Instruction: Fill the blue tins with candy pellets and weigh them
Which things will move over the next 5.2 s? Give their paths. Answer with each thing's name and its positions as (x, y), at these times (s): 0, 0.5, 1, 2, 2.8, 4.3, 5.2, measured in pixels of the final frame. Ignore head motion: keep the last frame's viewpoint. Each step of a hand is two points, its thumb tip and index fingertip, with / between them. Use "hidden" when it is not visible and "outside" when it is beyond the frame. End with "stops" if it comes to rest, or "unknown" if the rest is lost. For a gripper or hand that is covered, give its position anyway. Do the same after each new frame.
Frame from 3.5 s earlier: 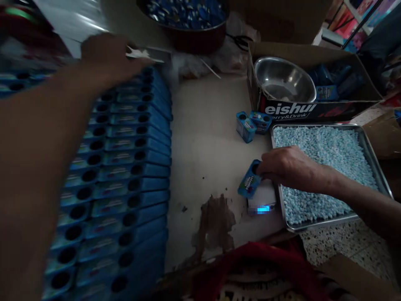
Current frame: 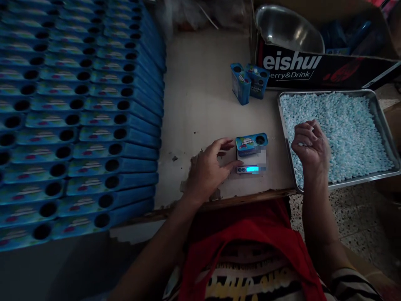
blue candy tin: (251, 144) (251, 144) (251, 145) (251, 144) (250, 145) (263, 140) (253, 149)
left hand: (240, 159)/(233, 140) (242, 155)/(233, 135) (246, 156)/(237, 133) (240, 154)/(234, 140) (230, 153)/(222, 146) (265, 147)/(251, 131) (200, 164)/(190, 157)
right hand: (310, 119)/(315, 124) (297, 91)/(292, 113) (278, 91)/(272, 111) (288, 87)/(279, 104) (292, 139)/(296, 137) (306, 138)/(303, 138) (278, 139)/(278, 133)

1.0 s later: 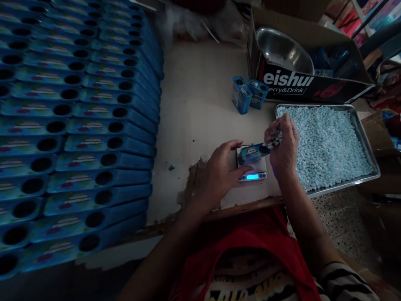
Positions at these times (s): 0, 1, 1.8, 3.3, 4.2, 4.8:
blue candy tin: (253, 153) (254, 153) (254, 154) (265, 149) (257, 157) (257, 157)
left hand: (248, 164)/(240, 142) (243, 162)/(238, 149) (235, 162)/(226, 155) (267, 155)/(253, 140) (206, 174)/(195, 166) (246, 163)/(234, 146)
right hand: (285, 108)/(276, 124) (290, 103)/(281, 117) (289, 148)/(293, 146) (302, 147)/(299, 146) (282, 148)/(281, 143) (275, 151)/(272, 148)

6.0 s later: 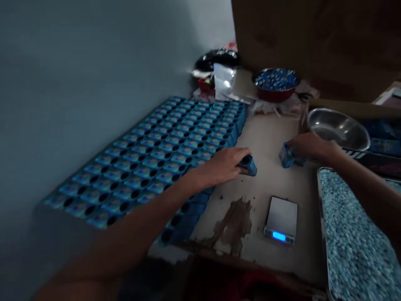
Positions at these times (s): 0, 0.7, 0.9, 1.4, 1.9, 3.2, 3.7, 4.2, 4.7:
blue candy tin: (247, 165) (202, 238) (203, 236) (209, 241) (194, 243) stops
blue candy tin: (287, 168) (286, 209) (286, 217) (288, 221) (288, 221) (330, 233) (343, 215) (299, 228) (291, 226)
left hand: (244, 168)/(249, 160) (185, 243)/(208, 233) (186, 240)/(210, 230) (210, 249)/(230, 238) (268, 243)/(271, 224) (313, 220)/(330, 223) (332, 215)/(343, 219) (293, 224)/(285, 206) (268, 224)/(263, 206)

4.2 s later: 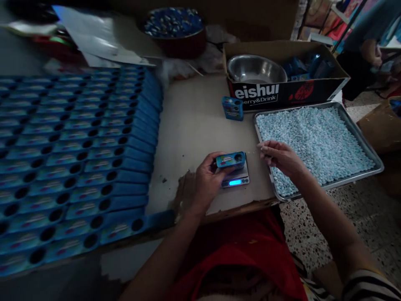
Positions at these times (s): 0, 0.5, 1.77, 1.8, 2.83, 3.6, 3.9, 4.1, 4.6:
blue candy tin: (230, 162) (220, 163) (220, 163) (220, 163) (105, 212) (149, 213) (145, 209) (155, 206) (124, 212)
blue candy tin: (232, 109) (232, 109) (232, 109) (232, 109) (230, 108) (229, 162) stops
left hand: (233, 165)/(224, 155) (208, 174)/(203, 164) (204, 177)/(199, 169) (206, 177)/(200, 167) (127, 188)/(138, 174) (169, 216)/(170, 194) (168, 217)/(165, 200) (168, 214)/(166, 205) (199, 193)/(196, 183)
right hand: (258, 147)/(256, 148) (236, 156)/(233, 158) (226, 152)/(232, 156) (226, 152)/(232, 157) (236, 107)/(238, 106) (238, 163)/(240, 160) (277, 158)/(279, 155) (280, 173)/(279, 157) unknown

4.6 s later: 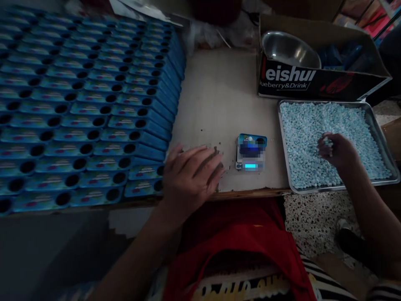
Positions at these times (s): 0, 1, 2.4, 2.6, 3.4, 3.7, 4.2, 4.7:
left hand: (221, 169)/(221, 158) (245, 151)/(236, 132) (228, 155)/(226, 147) (231, 155)/(228, 147) (238, 144)/(238, 141) (246, 138)/(243, 134) (248, 139)/(246, 139) (247, 137)/(248, 136)

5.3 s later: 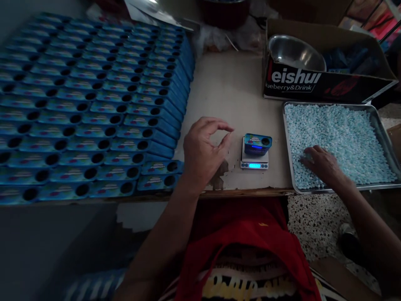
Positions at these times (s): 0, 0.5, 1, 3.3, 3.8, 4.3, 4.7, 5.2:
blue candy tins: hidden hidden hidden (351, 62) (355, 58) (308, 95) (308, 88) (299, 87)
blue candy tin: hidden hidden hidden hidden hidden (317, 86) (313, 85) (319, 76)
left hand: (230, 134)/(235, 133) (230, 151)/(233, 146) (239, 151)/(238, 133) unknown
right hand: (304, 158)/(303, 154) (311, 150)/(309, 149) (261, 138)/(261, 138) (355, 66)/(355, 60) (357, 44)/(347, 55) (324, 91)/(323, 83) (318, 94)/(315, 82) (318, 77)/(322, 72)

